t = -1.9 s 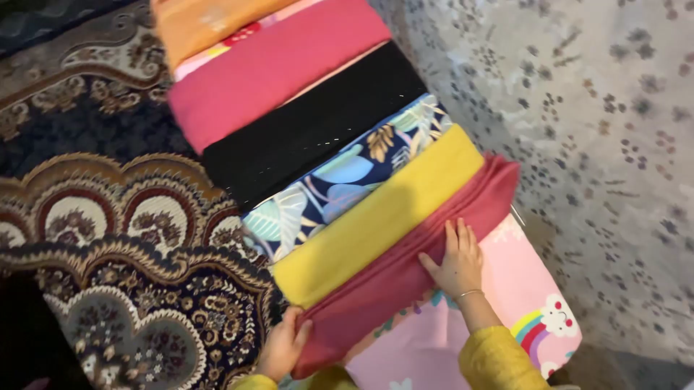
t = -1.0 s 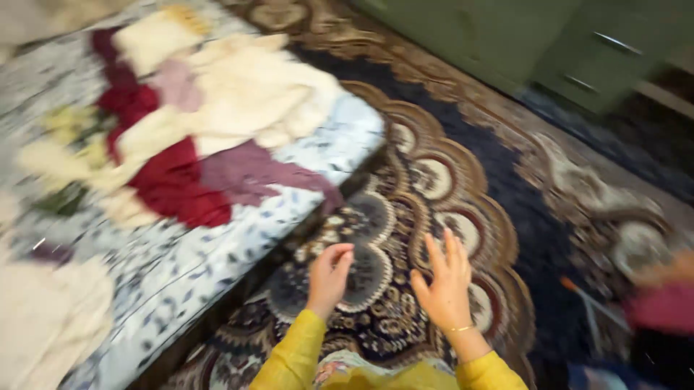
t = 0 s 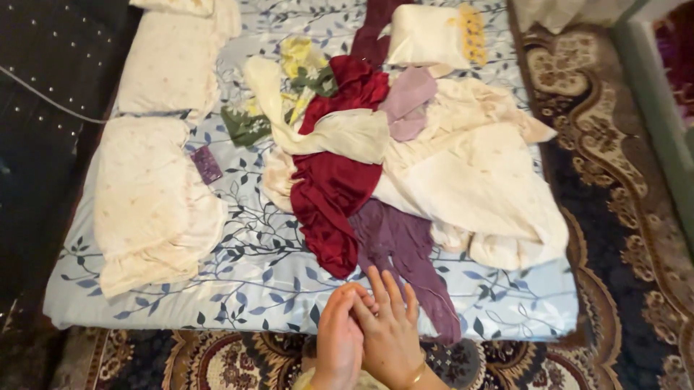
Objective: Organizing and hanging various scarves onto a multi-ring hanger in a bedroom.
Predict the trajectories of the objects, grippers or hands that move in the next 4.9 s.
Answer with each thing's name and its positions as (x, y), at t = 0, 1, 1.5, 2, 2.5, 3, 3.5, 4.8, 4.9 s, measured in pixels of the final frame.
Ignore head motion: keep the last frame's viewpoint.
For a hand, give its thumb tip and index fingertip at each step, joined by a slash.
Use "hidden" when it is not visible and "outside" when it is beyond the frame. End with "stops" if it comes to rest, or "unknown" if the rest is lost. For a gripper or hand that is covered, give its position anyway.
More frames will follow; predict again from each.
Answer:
dark red satin scarf: (334, 186) (324, 171) (307, 210) (374, 286) outside outside outside outside outside
right hand: (354, 323)/(352, 286) (312, 248)/(309, 245) (326, 244)/(316, 247) (408, 334)/(397, 304) outside outside outside outside outside

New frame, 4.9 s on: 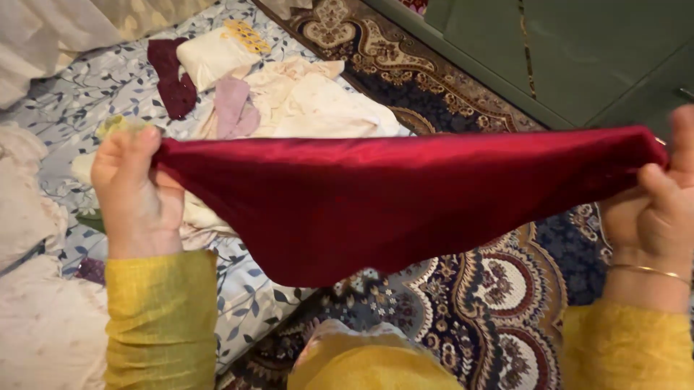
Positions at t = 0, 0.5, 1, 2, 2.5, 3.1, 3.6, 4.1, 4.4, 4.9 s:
dark red satin scarf: (374, 195) (444, 275) (403, 353) outside outside outside outside outside outside outside
left hand: (156, 141)/(141, 146) (224, 301)/(227, 283) (242, 370)/(235, 372) outside (174, 245)/(162, 238) (105, 184)/(79, 182) outside (411, 385)/(420, 364) (333, 332)/(326, 311) (314, 302)/(332, 296)
right hand: (637, 175)/(669, 140) (659, 280)/(658, 268) outside outside (682, 364)/(677, 359) outside outside outside outside outside

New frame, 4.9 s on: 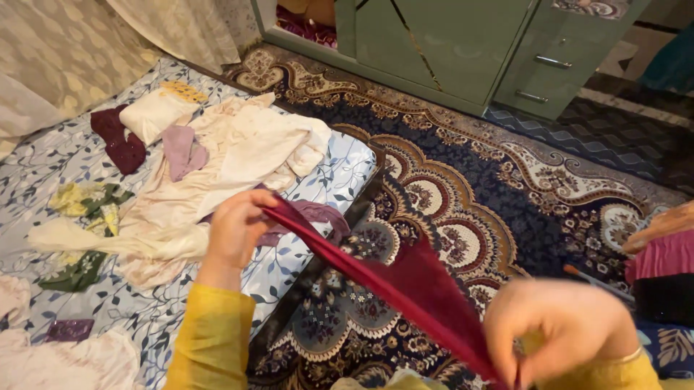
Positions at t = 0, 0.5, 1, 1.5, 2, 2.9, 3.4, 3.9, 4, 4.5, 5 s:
dark red satin scarf: (401, 287) (378, 296) (394, 290) (393, 262) (392, 272) (415, 233) (434, 245) (503, 242) (526, 235) (586, 194) outside
left hand: (260, 208)/(273, 200) (397, 239)/(390, 207) (378, 249)/(382, 225) (336, 268)/(355, 260) (351, 267)/(326, 260) (372, 220)/(390, 213) (413, 190)/(415, 176) (488, 198)/(497, 175) (506, 201)/(523, 178) (594, 167)/(645, 130) (572, 388)/outside
right hand: (516, 360)/(515, 354) (420, 247)/(421, 236) (415, 234)/(412, 222) (455, 227)/(453, 216) (458, 222)/(455, 214) (453, 180)/(454, 166) (449, 194)/(444, 181) (515, 192)/(513, 171) (545, 194)/(554, 150) (544, 203)/(545, 172) outside

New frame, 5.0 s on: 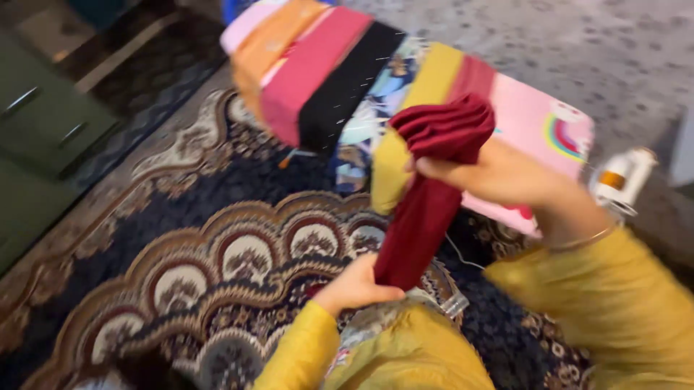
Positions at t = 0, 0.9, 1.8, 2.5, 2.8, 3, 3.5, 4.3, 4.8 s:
dark red satin scarf: (428, 195) (490, 159) (452, 154) stops
left hand: (402, 297)/(409, 267) (470, 221)/(469, 219) (426, 267)/(411, 270) outside outside outside outside outside outside
right hand: (427, 164)/(414, 155) (550, 29)/(544, 37) (487, 124)/(494, 102) (333, 309)/(312, 293) outside outside outside outside outside

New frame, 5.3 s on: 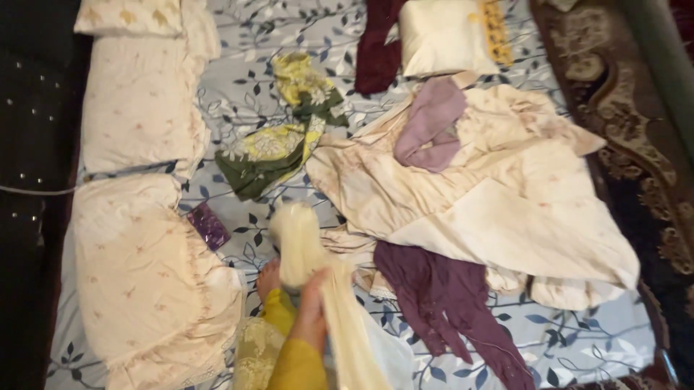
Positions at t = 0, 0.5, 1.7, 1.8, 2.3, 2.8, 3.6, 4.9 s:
cream scarf: (331, 292) (508, 375) outside outside hidden hidden outside outside
left hand: (326, 271)/(341, 273) outside outside outside outside outside outside outside

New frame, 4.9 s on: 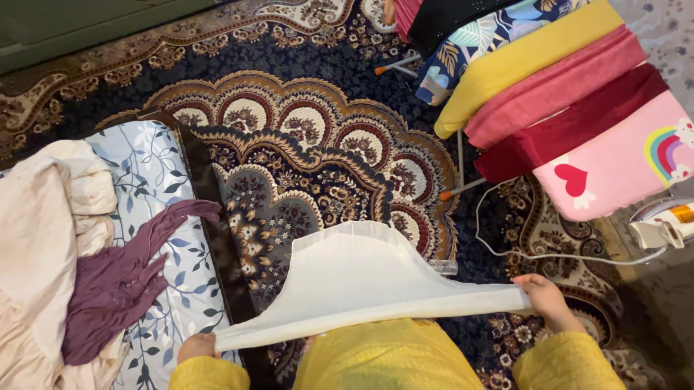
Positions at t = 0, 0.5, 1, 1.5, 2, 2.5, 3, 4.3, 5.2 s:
cream scarf: (363, 284) (356, 279) (320, 289) (382, 302) (382, 249) (397, 229) (412, 245) (394, 231) (393, 221)
left hand: (215, 326)/(218, 339) (180, 304)/(185, 321) (148, 209)/(127, 203) (411, 226)/(403, 208) (353, 205)/(354, 184) (232, 214)/(234, 197) (238, 286)/(239, 280) (386, 208)/(376, 207) (365, 182)/(390, 158)
right hand: (523, 282)/(513, 280) (532, 272)/(526, 256) (535, 312)/(526, 300) (434, 244)/(443, 233) (453, 212)/(460, 203) (545, 179)/(554, 172) (594, 193)/(593, 176) (426, 219)/(421, 175) (425, 188)/(429, 165)

